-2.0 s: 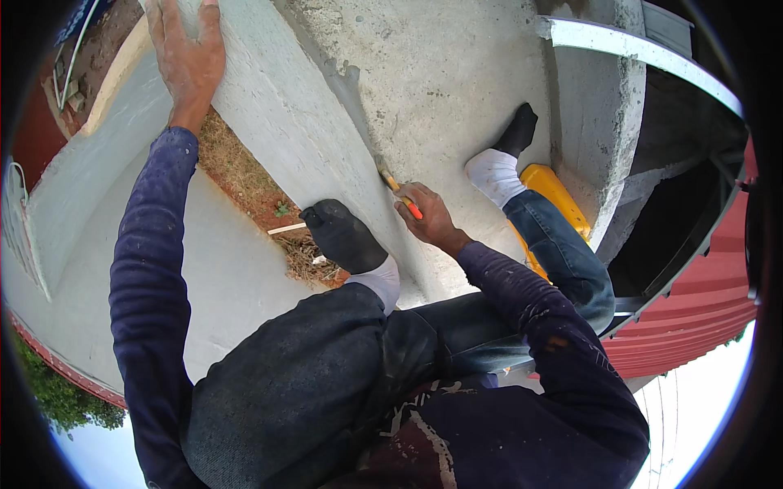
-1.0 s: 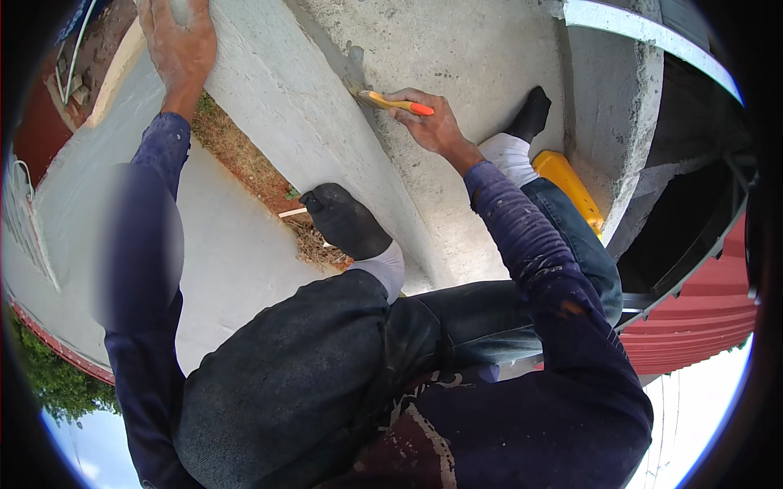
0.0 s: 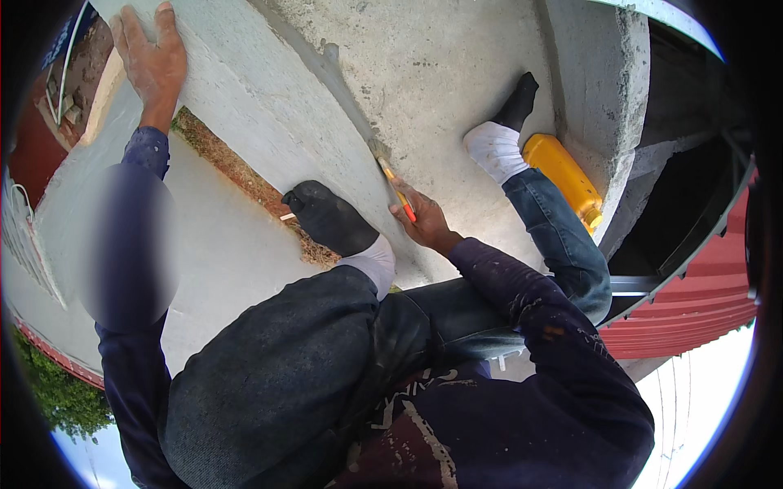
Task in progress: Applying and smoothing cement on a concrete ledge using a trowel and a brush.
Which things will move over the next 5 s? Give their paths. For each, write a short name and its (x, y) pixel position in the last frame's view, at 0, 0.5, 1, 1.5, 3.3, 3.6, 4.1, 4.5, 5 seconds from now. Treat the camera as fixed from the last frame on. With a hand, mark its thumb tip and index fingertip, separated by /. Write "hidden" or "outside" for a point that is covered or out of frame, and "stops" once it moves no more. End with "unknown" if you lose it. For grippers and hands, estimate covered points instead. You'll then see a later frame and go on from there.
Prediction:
yellow paintbrush with orange tip: (393, 182) (402, 150) (338, 54) outside (371, 99) outside outside outside (383, 100)
right hand: (393, 207)/(395, 181) (406, 143)/(402, 147) (337, 37)/(342, 49) outside (375, 93)/(378, 97) outside unknown

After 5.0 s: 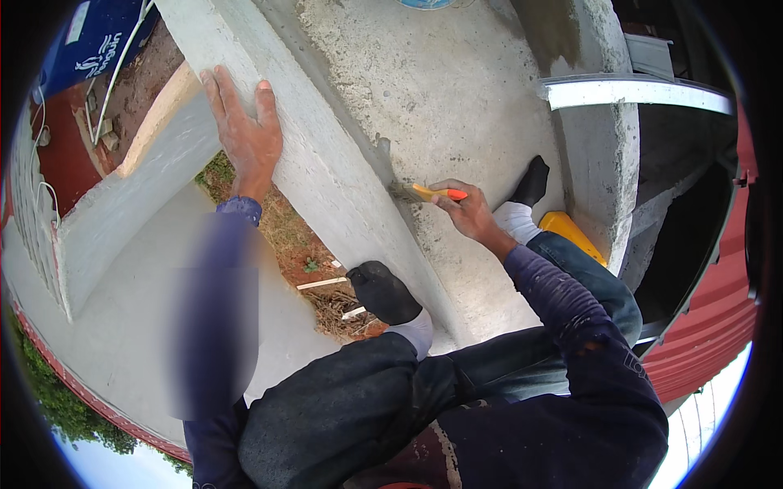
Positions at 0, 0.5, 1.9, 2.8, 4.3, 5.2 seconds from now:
yellow paintbrush with orange tip: (427, 192) hidden hidden (385, 152) (432, 231) (444, 259)
left hand: (267, 83)/(219, 66) (271, 86)/(221, 66) (270, 95)/(221, 70) (268, 84)/(218, 64) (359, 181)/(285, 132) (346, 173)/(303, 122)
right hand: (432, 199)/(433, 190) outside outside (389, 164)/(387, 149) (435, 242)/(434, 228) (340, 85)/(343, 83)

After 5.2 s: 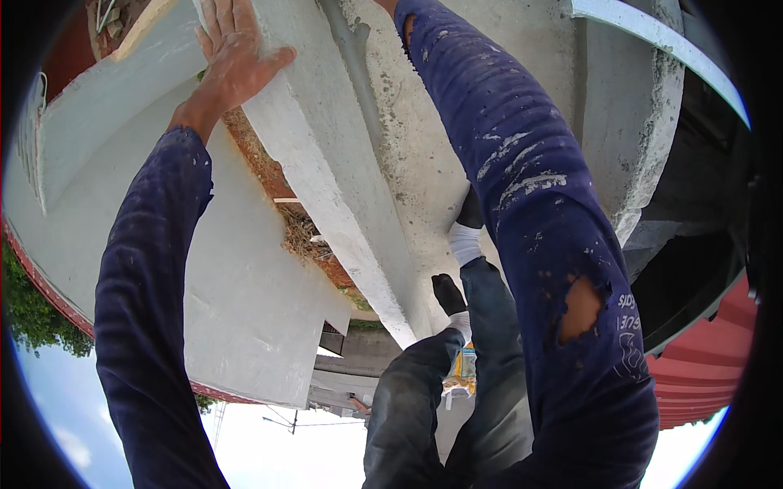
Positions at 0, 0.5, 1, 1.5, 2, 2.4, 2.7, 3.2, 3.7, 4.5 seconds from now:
yellow paintbrush with orange tip: (404, 181) (408, 200) (507, 235) outside outside (481, 221) (457, 310) (475, 289) (552, 299) (524, 457)
small blue and white cement bucket: hidden hidden hidden hidden hidden (467, 25) (444, 238) (460, 229) (462, 244) (462, 244)
wooden-handled trowel: hidden hidden hidden hidden hidden (436, 70) (436, 256) (456, 242) (460, 257) (460, 257)
yellow plastic jerrycan: (551, 239) (551, 239) (551, 239) (551, 239) (551, 239) (551, 239) (551, 239) (551, 239) (551, 239) (523, 427)
left hand: (294, 35)/outside (312, 61)/(255, 19) (387, 349)/(388, 343) (435, 319)/(433, 302) (432, 338)/(432, 322) (404, 364)/(405, 351) (388, 365)/(387, 353) (425, 298)/(422, 286) (447, 332)/(446, 327) (392, 368)/(385, 367)
right hand: outside (410, 212)/(410, 200) (538, 228)/(513, 221) unknown

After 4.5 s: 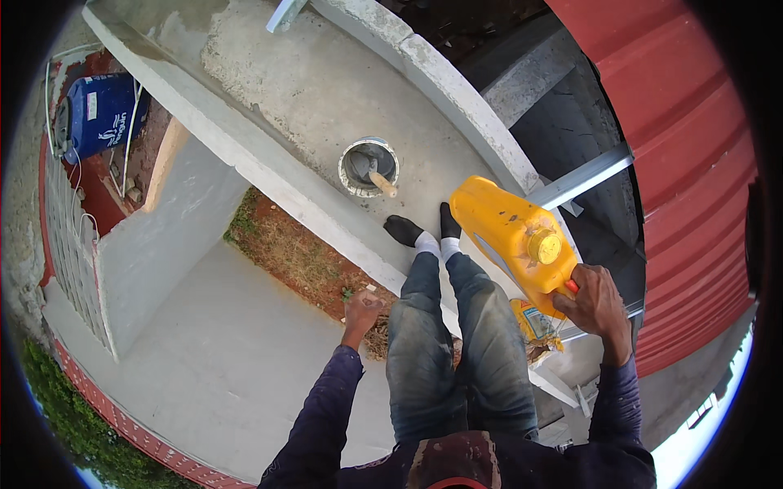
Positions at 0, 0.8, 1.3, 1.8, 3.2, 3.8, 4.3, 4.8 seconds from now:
yellow paintbrush with orange tip: (570, 287) (534, 277) (570, 286) (495, 119) (509, 132) stops
small blue and white cement bucket: (368, 167) (368, 167) (368, 167) (368, 167) (387, 170) (393, 171) (398, 171) (399, 172)
wooden-handled trowel: (374, 176) (374, 176) (374, 176) (374, 176) (397, 164) (401, 165) (393, 170) (407, 164)
left hand: (382, 300)/(377, 303) (373, 300)/(373, 295) (358, 290)/(358, 286) (365, 250)/(364, 245) (366, 174)/(366, 154) (371, 172)/(373, 152) (377, 169)/(382, 149) (379, 168)/(385, 148)
right hand: (556, 296)/(573, 288) (531, 280)/(536, 277) (575, 260)/(567, 265) (526, 130)/(512, 130) (396, 184)/(400, 182) (405, 188)/(404, 172) (406, 186)/(400, 167) (414, 179)/(415, 166)

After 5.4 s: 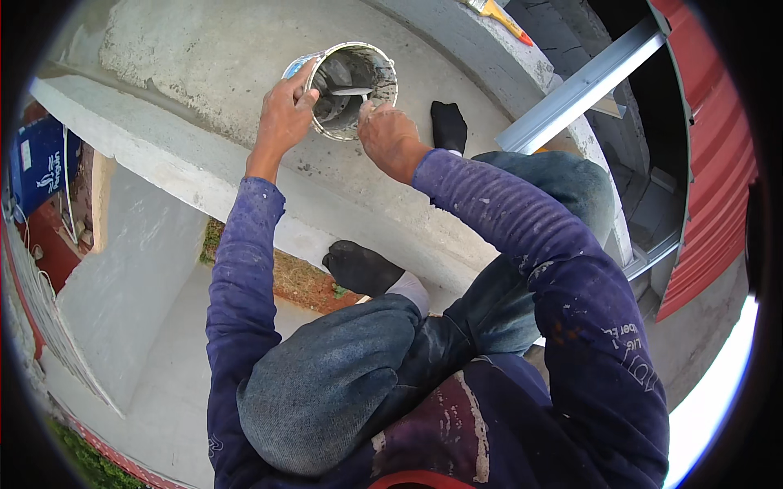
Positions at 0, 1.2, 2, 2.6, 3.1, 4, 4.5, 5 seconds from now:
small blue and white cement bucket: (344, 89) (350, 91) (351, 106) (361, 113) (321, 77) (275, 29) stops
wooden-handled trowel: (360, 95) (362, 110) (368, 115) (379, 152) (360, 100) (300, 162) (316, 114) (277, 40)
left hand: (314, 95)/(315, 61) (323, 97)/(322, 65) (342, 128)/(347, 93) (367, 159)/(376, 125) (277, 95)/(264, 74) (203, 155)/(180, 148) stops
right hand: (380, 129)/(376, 105) (382, 134)/(374, 119) (390, 130)/(385, 121) (393, 174)/(374, 151) (403, 139)/(380, 108) (319, 187)/(308, 158) (339, 152)/(327, 121) (410, 43)/(411, 53)

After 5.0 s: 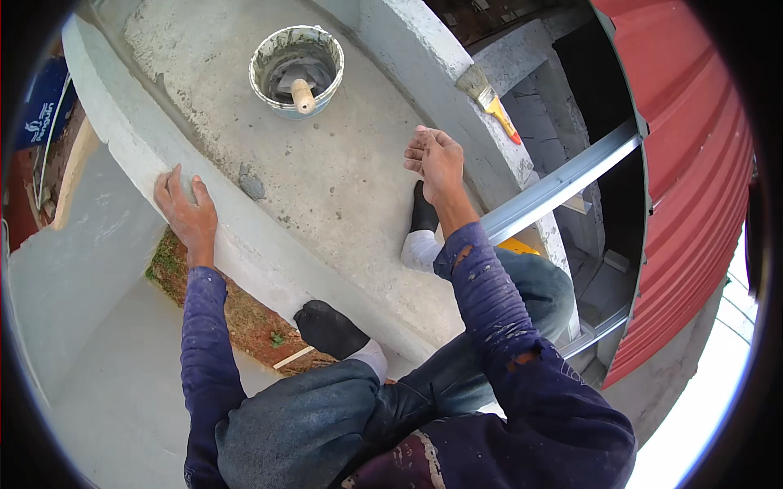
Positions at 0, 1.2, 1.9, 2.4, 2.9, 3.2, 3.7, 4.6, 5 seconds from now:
yellow paintbrush with orange tip: (489, 103) (287, 170) (273, 175) (231, 143) (205, 124) (191, 113) (263, 179) (325, 260) (364, 291)
left hand: (195, 178)/(179, 164) (184, 189)/(159, 190) (167, 156)/(142, 158) (167, 157)/(143, 159) (167, 159)/(142, 159) (167, 159)/(142, 161) (166, 155)/(139, 157) stops
right hand: (419, 127)/(416, 135) (303, 179)/(308, 169) (268, 161)/(274, 167) (221, 134)/(229, 139) (177, 108)/(186, 101) (186, 113)/(199, 117) (263, 182)/(265, 177) (327, 271)/(327, 257) (371, 300)/(371, 293)

